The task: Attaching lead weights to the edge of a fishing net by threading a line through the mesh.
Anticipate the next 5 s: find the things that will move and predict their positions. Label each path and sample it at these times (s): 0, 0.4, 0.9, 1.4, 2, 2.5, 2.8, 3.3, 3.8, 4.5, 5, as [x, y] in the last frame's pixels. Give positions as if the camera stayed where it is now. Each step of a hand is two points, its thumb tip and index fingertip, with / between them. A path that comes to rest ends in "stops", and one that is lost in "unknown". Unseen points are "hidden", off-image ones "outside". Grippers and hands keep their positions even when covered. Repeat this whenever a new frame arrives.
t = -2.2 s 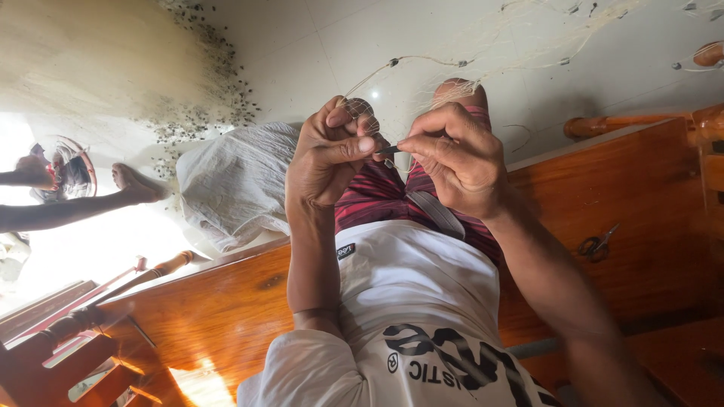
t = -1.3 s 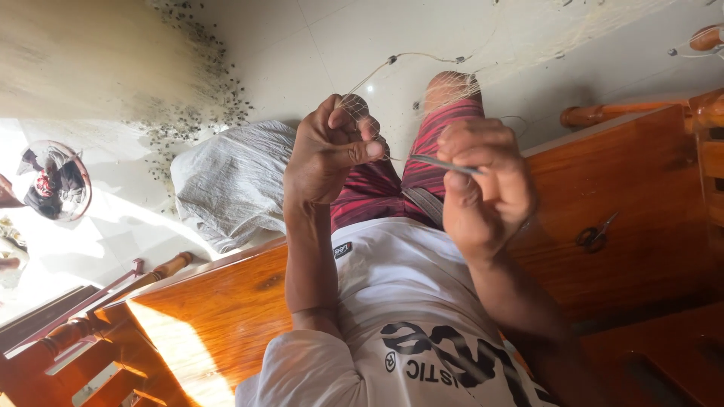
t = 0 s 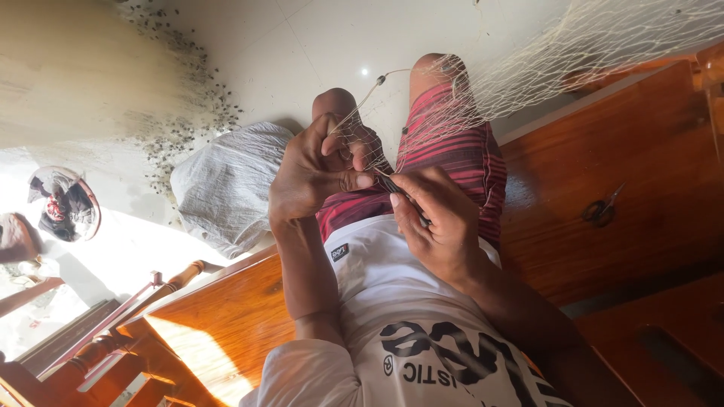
dark netting needle: [405, 198] [410, 202] [412, 204] [413, 207] [414, 206] [410, 205] [410, 201] [396, 178] [392, 172] [397, 157] [403, 160]
fishing net with weighted line: [441, 111] [448, 110] [449, 111] [447, 110] [448, 113] [445, 115] [444, 115] [441, 118] [433, 121] [413, 107] [390, 114]
left hand: [376, 183]/[330, 157] [369, 180]/[324, 152] [371, 179]/[326, 152] [369, 180]/[327, 151] [372, 181]/[330, 152] [374, 183]/[331, 156] [376, 187]/[333, 157] [380, 184]/[342, 153] [401, 185]/[352, 156] [370, 157]/[327, 127] [348, 154]/[310, 132]
right hand: [394, 191]/[391, 179] [397, 193]/[391, 180] [401, 197]/[392, 182] [401, 199]/[393, 184] [402, 198]/[394, 182] [399, 198]/[390, 185] [399, 194]/[391, 180] [404, 182]/[401, 169] [401, 179]/[410, 159] [402, 172]/[397, 160] [426, 181]/[426, 165]

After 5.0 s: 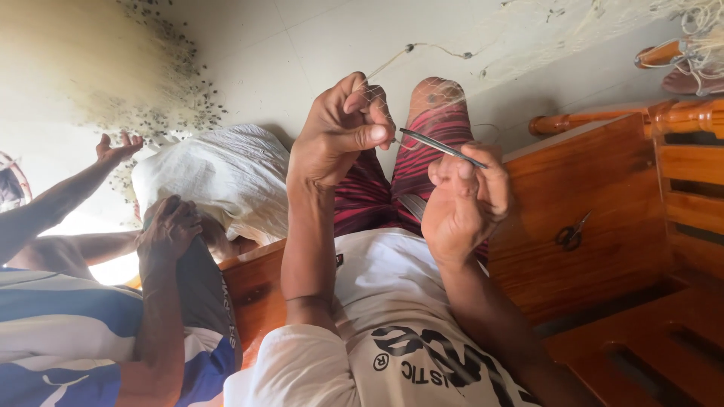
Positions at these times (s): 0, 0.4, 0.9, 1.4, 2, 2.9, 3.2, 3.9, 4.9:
dark netting needle: [442, 148] [491, 149] [492, 149] [469, 139] [424, 132] [433, 147] [435, 150] [435, 157] [438, 178]
fishing net with weighted line: [436, 102] [443, 98] [438, 105] [428, 97] [418, 108] [422, 117] [426, 117] [434, 119] [439, 116]
left hand: [389, 136]/[349, 112] [381, 128]/[347, 119] [373, 137]/[340, 130] [365, 137]/[320, 138] [366, 129]/[324, 140] [387, 161]/[335, 138] [396, 146]/[339, 139] [372, 153]/[323, 132] [384, 162]/[370, 116]
right hand: [464, 169]/[464, 155] [522, 155]/[520, 148] [472, 148]/[471, 137] [426, 144]/[446, 129] [391, 148]/[397, 89] [388, 150]/[408, 113] [388, 150]/[415, 120] [398, 163]/[412, 124] [407, 156]/[407, 153]

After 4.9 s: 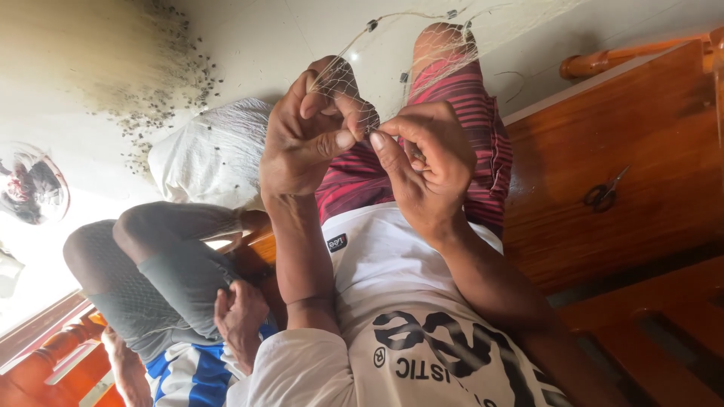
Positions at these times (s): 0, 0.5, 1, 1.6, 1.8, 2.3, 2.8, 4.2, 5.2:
dark netting needle: [419, 156] [408, 172] [404, 174] [432, 150] [436, 143] [427, 148] [429, 169] hidden hidden
fishing net with weighted line: [416, 81] [410, 82] [410, 81] [421, 78] [421, 79] [412, 79] [425, 93] [424, 100] [401, 102]
left hand: [358, 141]/[338, 88] [350, 144]/[302, 122] [352, 147]/[300, 119] [371, 139]/[307, 125] [372, 140]/[310, 127] [349, 146]/[317, 107] [354, 154]/[309, 123] [344, 157]/[311, 129] [323, 147]/[291, 133]
right hand: [380, 133]/[381, 129] [362, 147]/[370, 142] [371, 143]/[366, 136] [384, 145]/[413, 111] [385, 141]/[416, 108] [375, 145]/[400, 113] [382, 148]/[390, 144] [391, 144]/[377, 149] [352, 166]/[337, 170]

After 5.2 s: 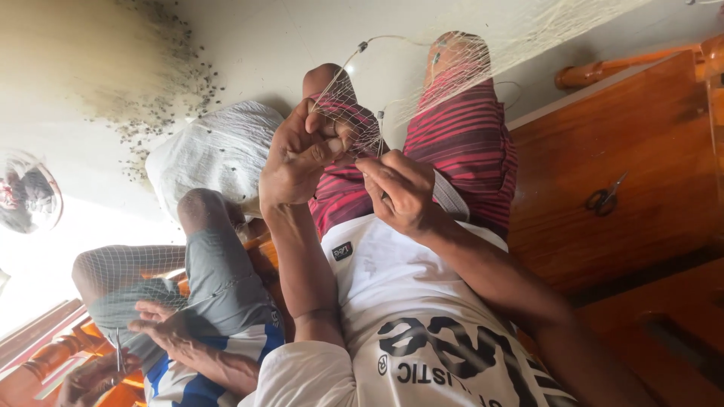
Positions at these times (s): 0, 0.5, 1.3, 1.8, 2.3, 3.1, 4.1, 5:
dark netting needle: hidden hidden [462, 170] [437, 155] [451, 141] [481, 125] [538, 86] [524, 94]
fishing net with weighted line: [419, 99] [401, 90] [429, 135] [411, 121] [435, 99] [477, 80] [545, 32] [511, 45]
left hand: [339, 145]/[308, 131] [329, 155]/[295, 140] [319, 153]/[307, 114] [339, 154]/[306, 59] [372, 142]/[348, 30] [417, 118]/outside [474, 71]/[493, 33] [439, 86]/[427, 40]
right hand: [369, 164]/[354, 167] [389, 154]/[389, 145] [419, 164]/[427, 159] [393, 152]/[409, 148] [416, 132]/[417, 129] [451, 113]/[455, 115] [501, 61]/[503, 50] [484, 77]/[485, 70]

